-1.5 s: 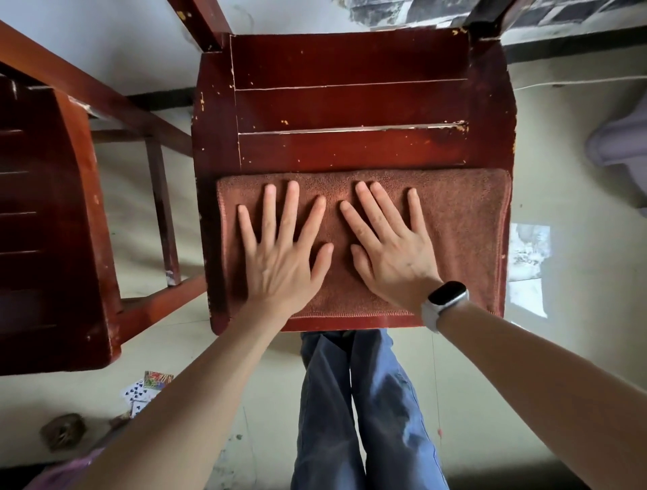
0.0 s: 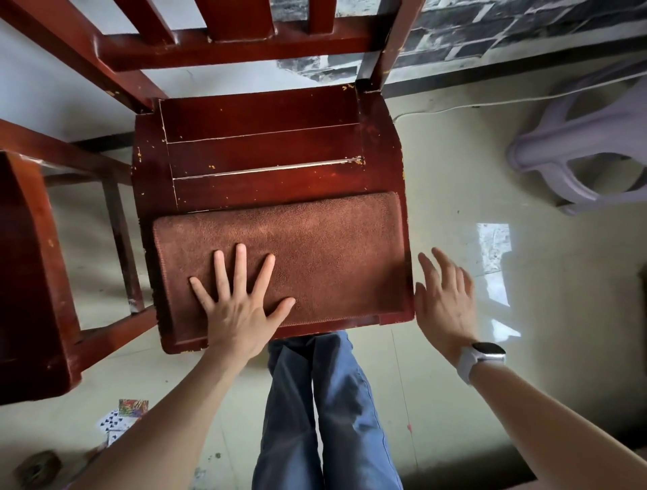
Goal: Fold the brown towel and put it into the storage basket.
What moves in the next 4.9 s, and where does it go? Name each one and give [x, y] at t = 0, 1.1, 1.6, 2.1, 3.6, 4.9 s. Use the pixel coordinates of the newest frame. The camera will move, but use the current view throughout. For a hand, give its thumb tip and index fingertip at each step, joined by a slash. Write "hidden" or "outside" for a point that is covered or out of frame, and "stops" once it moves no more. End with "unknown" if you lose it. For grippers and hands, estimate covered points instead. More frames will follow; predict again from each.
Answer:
brown towel: [283, 265] [281, 267] [231, 271] [230, 272] [238, 274] [292, 245]
left hand: [290, 297]/[265, 255] [259, 284]/[253, 259] [173, 304]/[184, 302] [155, 326]/[160, 312] [212, 236]/[208, 199] [222, 174]/[219, 180]
right hand: [419, 283]/[421, 258] [352, 258]/[356, 231] [196, 238]/[194, 224] [168, 227]/[179, 212] [269, 293]/[292, 274] [335, 237]/[350, 232]

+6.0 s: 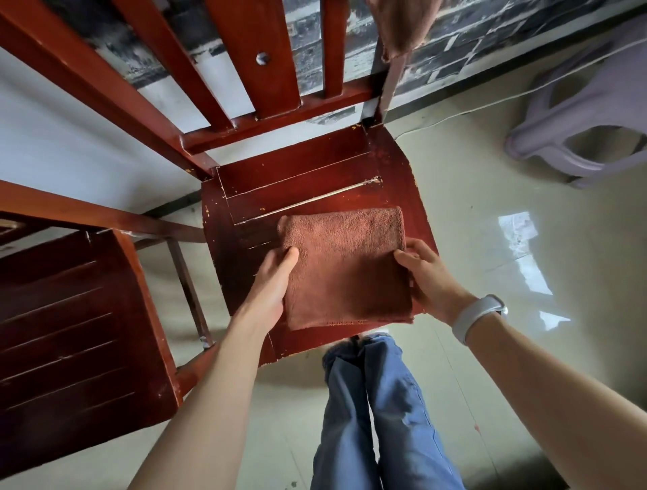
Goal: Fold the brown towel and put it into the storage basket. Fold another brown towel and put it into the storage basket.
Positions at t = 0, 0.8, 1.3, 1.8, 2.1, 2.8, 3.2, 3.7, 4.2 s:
brown towel: [346, 268] outside hidden hidden outside outside outside stops
left hand: [297, 245]/[297, 244] outside unknown
right hand: [394, 251]/[389, 242] outside unknown

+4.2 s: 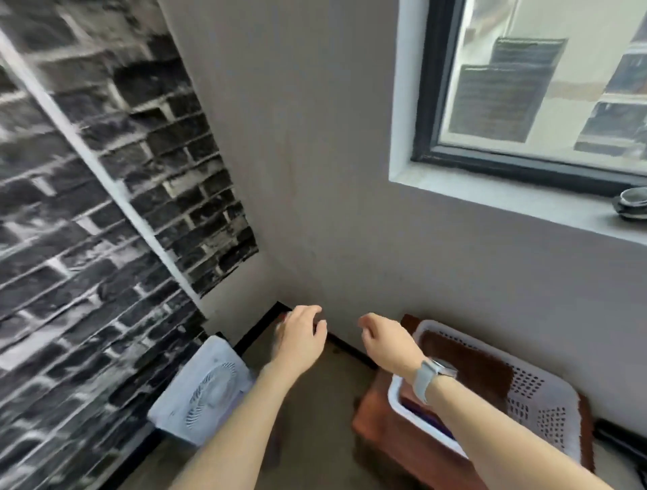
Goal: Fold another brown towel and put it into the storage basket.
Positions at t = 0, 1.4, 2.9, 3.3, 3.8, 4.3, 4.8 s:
right hand: [366, 326]/[359, 322] outside unknown

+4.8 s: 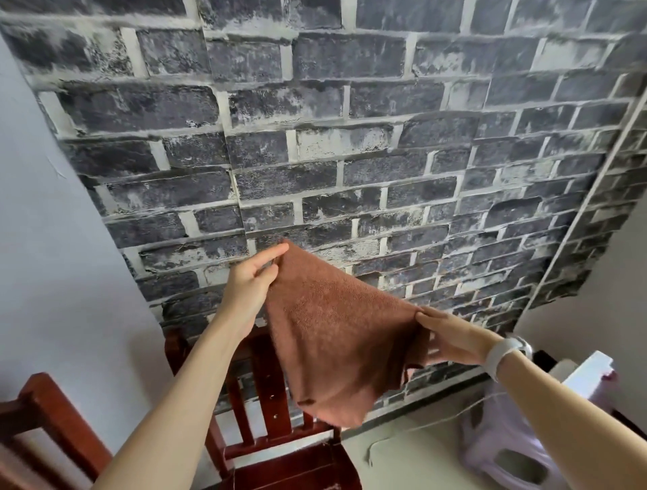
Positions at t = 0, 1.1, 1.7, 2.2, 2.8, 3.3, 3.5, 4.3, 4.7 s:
brown towel: [339, 333] [343, 356] [334, 412] outside outside outside outside outside outside
left hand: [277, 265]/[289, 242] [261, 299]/[263, 288] [240, 379]/[246, 377] outside outside outside outside outside outside
right hand: [415, 318]/[403, 316] [434, 317]/[425, 321] [434, 383]/[423, 370] [428, 488]/[419, 487] [360, 465]/[359, 453] outside outside outside outside

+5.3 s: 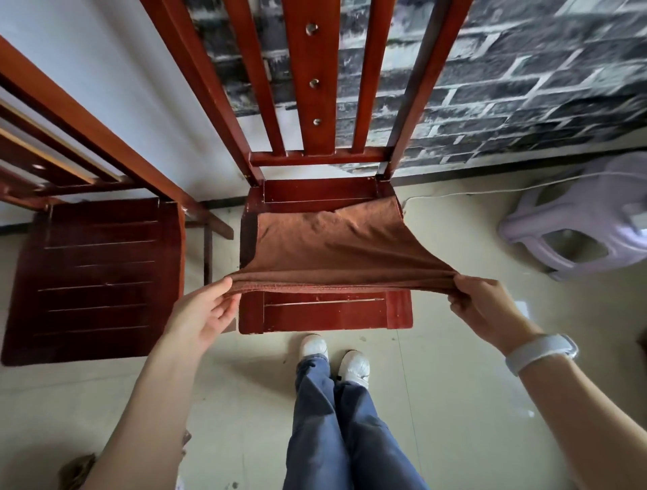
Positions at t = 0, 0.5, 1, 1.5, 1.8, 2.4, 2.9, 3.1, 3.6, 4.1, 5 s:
brown towel: [334, 251] [333, 263] [342, 261] [365, 291] [360, 301] [361, 289] [347, 280] [351, 284] [357, 323] [332, 320] [324, 228]
left hand: [234, 280]/[235, 282] [221, 286]/[224, 281] [222, 282]/[222, 261] [214, 280]/[213, 266] [215, 293]/[212, 284] [207, 303]/[212, 283] [183, 288]/[183, 272] [177, 280]/[167, 266] [192, 334]/[195, 333] [204, 277]/[206, 269] [241, 169]/[242, 164]
right hand: [453, 279]/[449, 282] [457, 290]/[446, 275] [502, 237]/[496, 231] [526, 261]/[523, 256] [523, 266]/[519, 264] [542, 243]/[519, 245] [537, 247]/[518, 235] [539, 244]/[532, 217] [534, 298]/[529, 298] [467, 261]/[463, 257] [419, 164]/[416, 161]

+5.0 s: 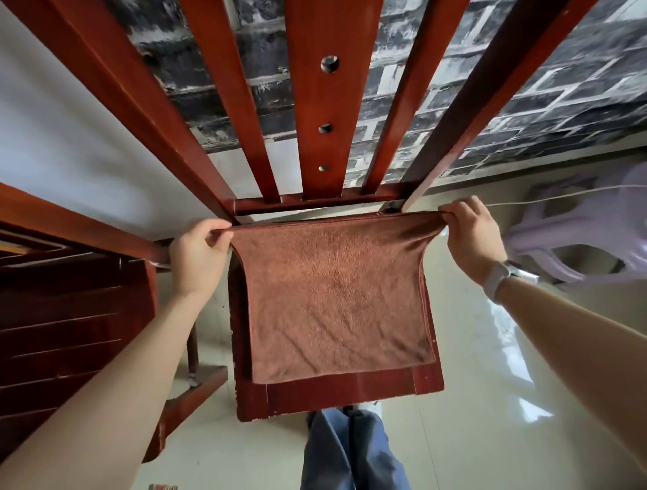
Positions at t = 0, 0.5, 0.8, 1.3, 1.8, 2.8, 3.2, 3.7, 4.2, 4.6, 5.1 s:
brown towel: [339, 295] [341, 316] [342, 322] [341, 323] [339, 325] [339, 325] [338, 324] [340, 326] [302, 333] [291, 335] [284, 337]
left hand: [227, 230]/[226, 222] [243, 349]/[241, 353] [255, 379]/[253, 383] [254, 386]/[254, 385] [309, 357]/[300, 331] [304, 314]/[286, 284] [309, 356]/[295, 329] [305, 358]/[297, 329] [256, 349]/[283, 343] [270, 360]/[271, 358] [248, 369]/[241, 363]
right hand: [452, 212]/[445, 206] [447, 325]/[444, 324] [448, 359]/[442, 353] [449, 369]/[438, 360] [390, 350]/[382, 324] [392, 297]/[387, 271] [428, 324]/[431, 323] [426, 325]/[420, 324] [297, 335]/[294, 331] [289, 287]/[289, 278] [266, 284]/[265, 266]

